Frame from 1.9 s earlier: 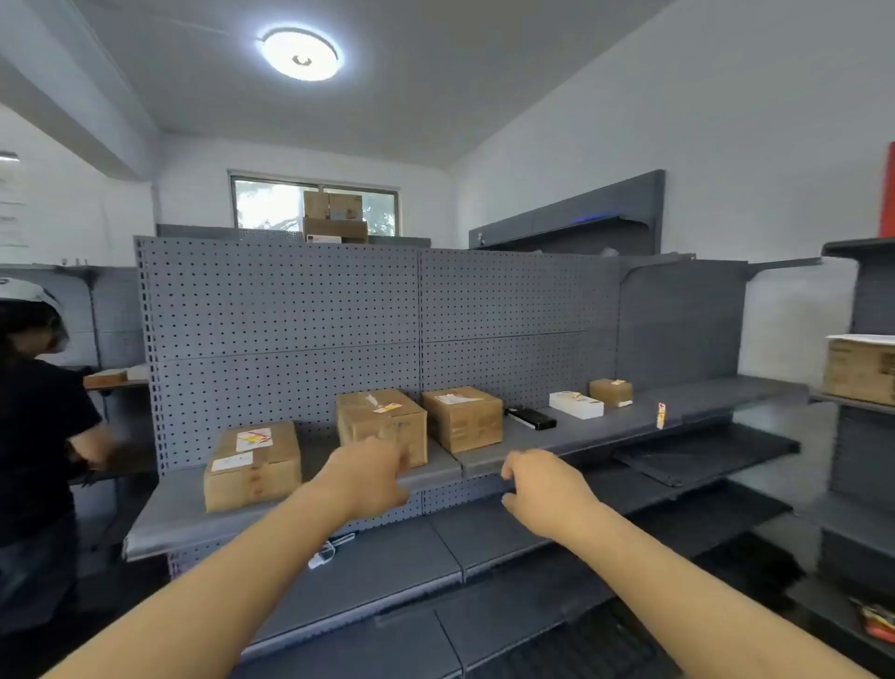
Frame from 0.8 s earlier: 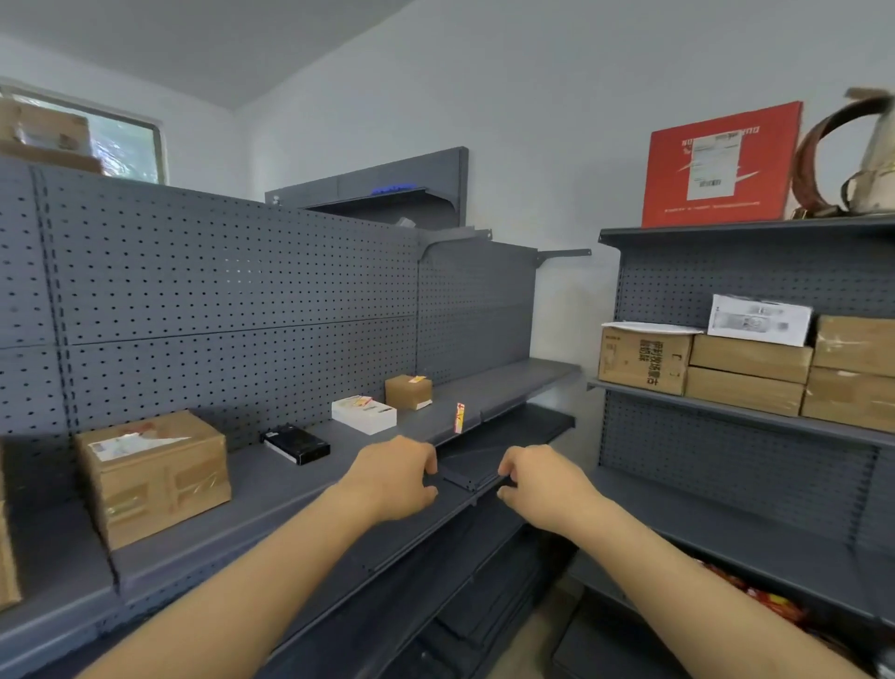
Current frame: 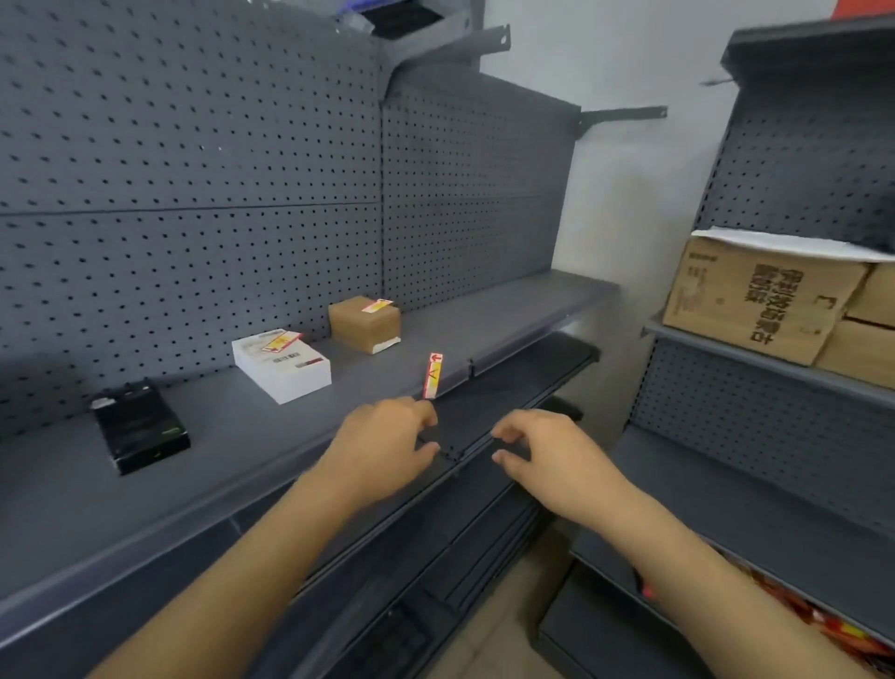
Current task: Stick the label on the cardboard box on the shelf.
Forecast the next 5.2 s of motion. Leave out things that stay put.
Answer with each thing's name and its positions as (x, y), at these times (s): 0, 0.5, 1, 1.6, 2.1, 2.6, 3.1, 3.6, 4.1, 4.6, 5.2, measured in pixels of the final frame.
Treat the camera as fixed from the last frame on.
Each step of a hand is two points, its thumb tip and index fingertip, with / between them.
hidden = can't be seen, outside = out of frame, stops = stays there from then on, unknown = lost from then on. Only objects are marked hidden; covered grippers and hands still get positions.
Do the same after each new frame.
red and yellow label marked A: (432, 375) (432, 375) (430, 378) (388, 334) (251, 398) outside hidden hidden hidden hidden hidden
left hand: (440, 436)/(438, 415) (423, 374)/(414, 367) (410, 346)/(407, 335) (356, 327)/(358, 326) (201, 403)/(199, 394) outside unknown
right hand: (492, 449)/(490, 427) (446, 370)/(438, 363) (432, 363)/(416, 367) (392, 328)/(377, 330) (246, 383)/(231, 394) outside unknown

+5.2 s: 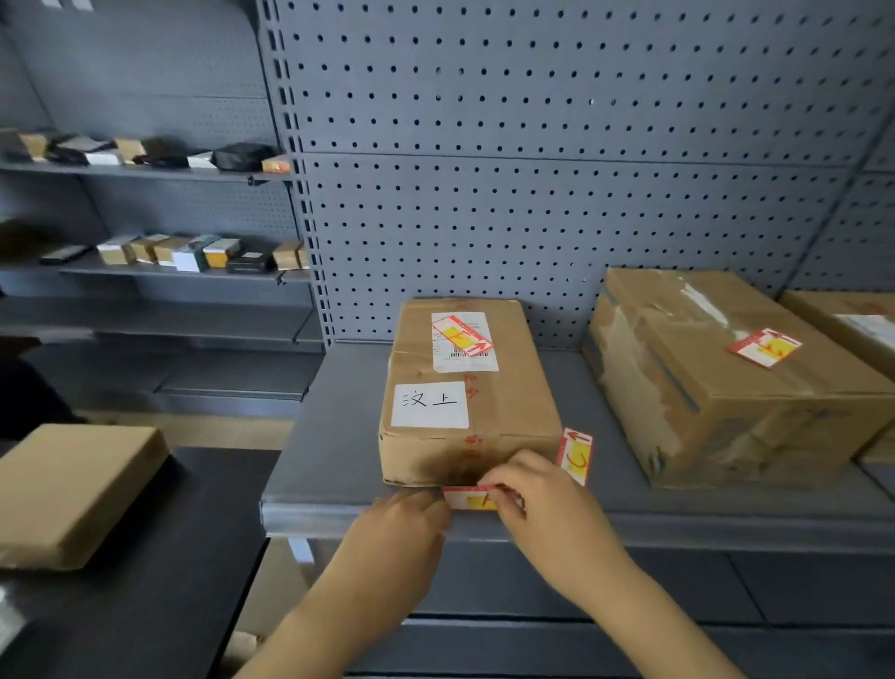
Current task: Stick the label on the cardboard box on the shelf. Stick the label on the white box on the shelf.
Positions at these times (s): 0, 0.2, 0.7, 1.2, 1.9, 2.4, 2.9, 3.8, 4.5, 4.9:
red and yellow label marked A: (474, 498) (478, 506) (470, 519) (490, 510) (475, 512) stops
left hand: (436, 519)/(450, 513) (436, 525)/(451, 517) (419, 601)/(428, 579) (477, 513)/(483, 496) (804, 566)/(810, 533) outside outside outside outside outside
right hand: (486, 485)/(474, 486) (489, 493)/(474, 491) (473, 499)/(466, 500) (509, 499)/(497, 485) (852, 594)/(846, 565) outside outside outside outside outside

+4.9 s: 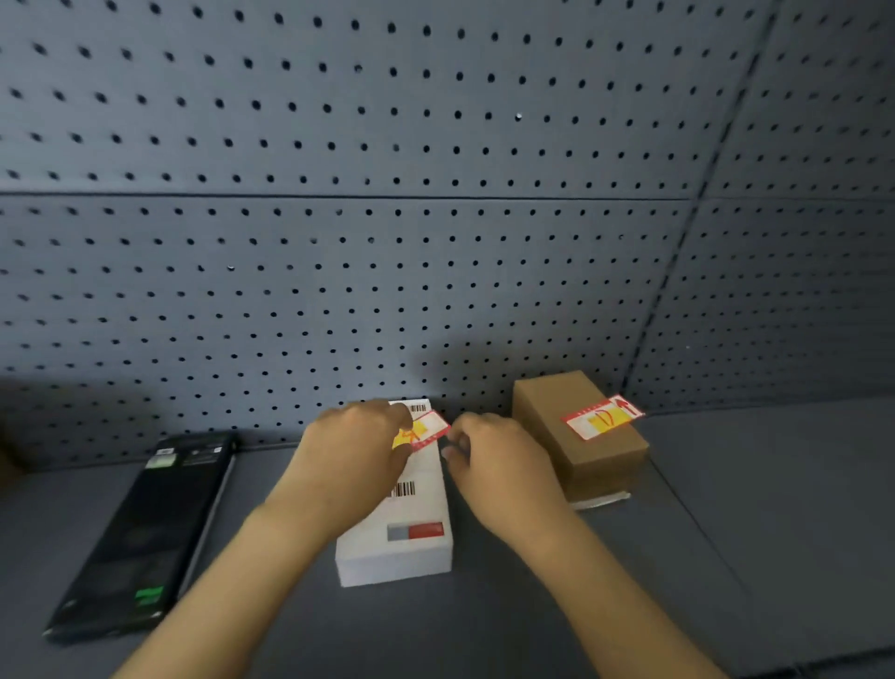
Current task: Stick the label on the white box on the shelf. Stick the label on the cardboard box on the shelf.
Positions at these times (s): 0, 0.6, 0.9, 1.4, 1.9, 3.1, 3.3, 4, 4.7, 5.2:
red and yellow label marked B: (421, 431) (412, 434) (410, 413) (372, 450) (125, 625) outside outside outside outside outside
left hand: (412, 438)/(416, 418) (392, 427)/(394, 411) (379, 419)/(383, 403) (333, 445)/(339, 436) (16, 673)/(52, 617) unknown
right hand: (445, 435)/(447, 431) (417, 419)/(426, 412) (412, 406)/(412, 384) (372, 445)/(375, 417) (169, 617)/(112, 616) outside outside outside outside outside

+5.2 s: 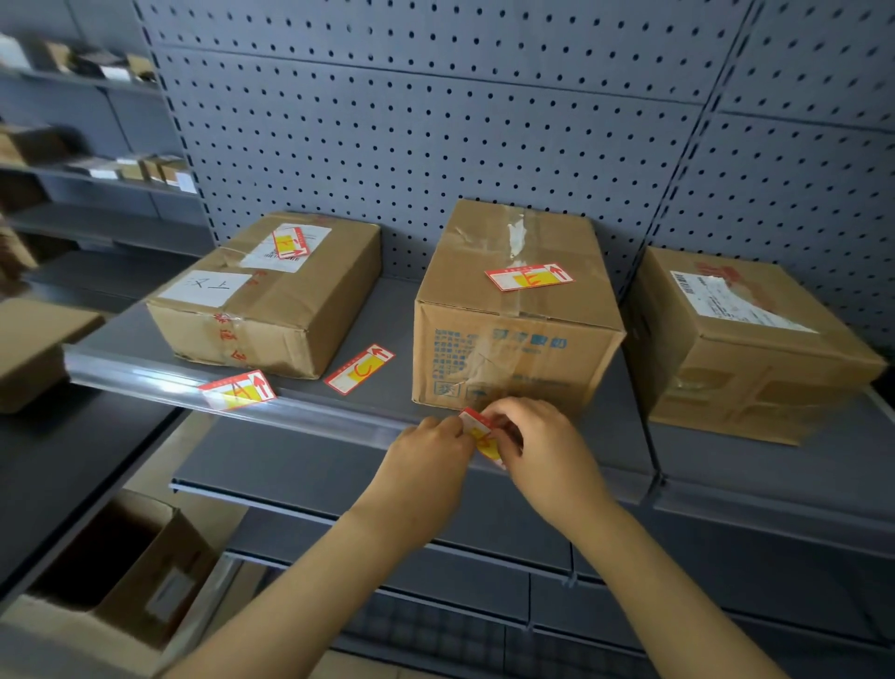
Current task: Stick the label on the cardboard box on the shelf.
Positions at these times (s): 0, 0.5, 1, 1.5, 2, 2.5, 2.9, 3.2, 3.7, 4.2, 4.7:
red and yellow label marked B: (482, 437) (467, 426) (479, 431) (491, 436) stops
red and yellow label marked C: (359, 368) (359, 368) (359, 368) (345, 377) (344, 380) (337, 372) (317, 356) (363, 382) (673, 550) outside outside
left hand: (452, 452)/(470, 439) (407, 438)/(423, 427) (280, 355)/(301, 347) (259, 284)/(278, 289) (282, 257)/(298, 262) (286, 261)/(303, 268) (302, 297)/(305, 301) (361, 336)/(360, 340) (628, 485)/(616, 463) (769, 474)/(763, 473) (756, 458)/(754, 457)
right hand: (489, 426)/(483, 418) (468, 420)/(455, 400) (368, 377)/(336, 360) (362, 376)/(336, 362) (346, 378)/(364, 359) (366, 364)/(357, 353) (360, 366)/(339, 343) (411, 387)/(385, 370) (695, 539)/(669, 511) outside/(894, 522) outside/(888, 483)

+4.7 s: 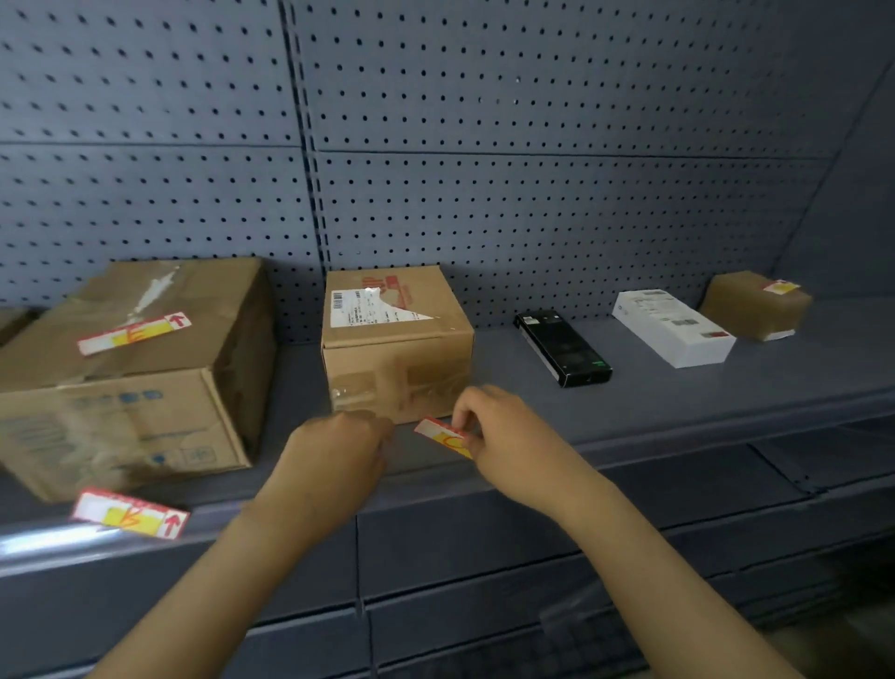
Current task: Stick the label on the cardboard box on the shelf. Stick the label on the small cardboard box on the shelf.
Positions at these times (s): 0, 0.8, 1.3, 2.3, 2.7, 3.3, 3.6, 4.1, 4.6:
red and yellow label marked C: (446, 437) (422, 437) (415, 462) (419, 468) stops
left hand: (376, 443)/(385, 442) (387, 482)/(400, 479) (385, 489)/(406, 483) (426, 445)/(437, 428) (581, 397)/(589, 384) (840, 383)/(843, 369) (874, 354)/(872, 345) (821, 306)/(820, 304) (783, 270)/(775, 271)
right hand: (472, 436)/(458, 431) (438, 436)/(435, 425) (424, 454)/(424, 448) (476, 449)/(463, 416) (628, 423)/(624, 400) (870, 402)/(861, 390) outside (857, 313)/(847, 304) (794, 276)/(786, 272)

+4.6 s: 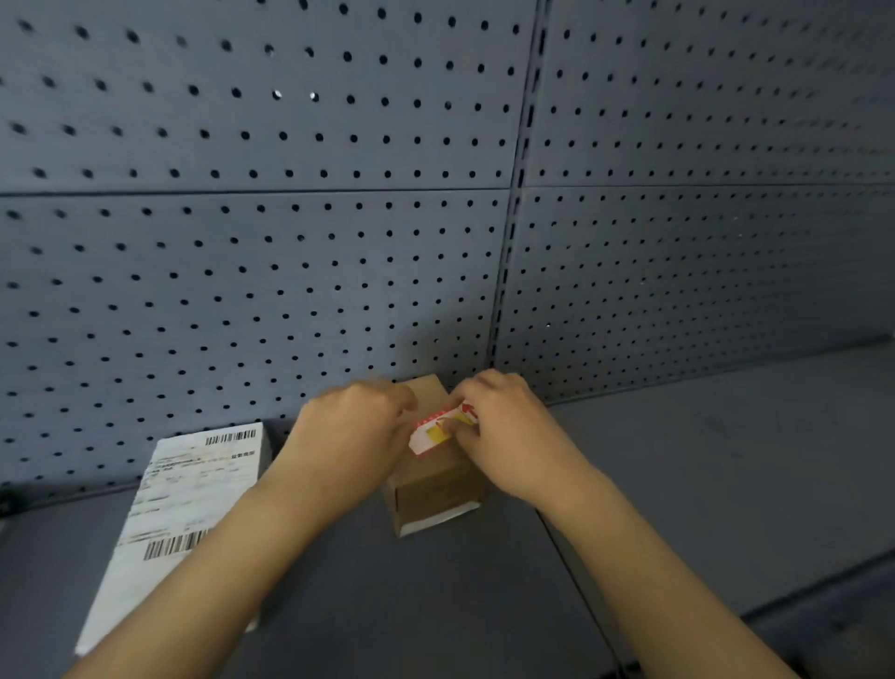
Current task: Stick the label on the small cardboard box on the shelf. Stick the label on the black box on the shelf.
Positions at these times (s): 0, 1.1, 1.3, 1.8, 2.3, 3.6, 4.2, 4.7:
red and yellow label marked D: (441, 428) (442, 412) (413, 437) outside outside outside outside hidden
left hand: (409, 412)/(413, 405) (399, 407)/(404, 393) (371, 434)/(379, 423) outside/(92, 660) outside outside outside unknown
right hand: (446, 415)/(451, 399) (458, 397)/(451, 396) (435, 426)/(428, 421) (163, 662)/(152, 657) outside outside outside unknown

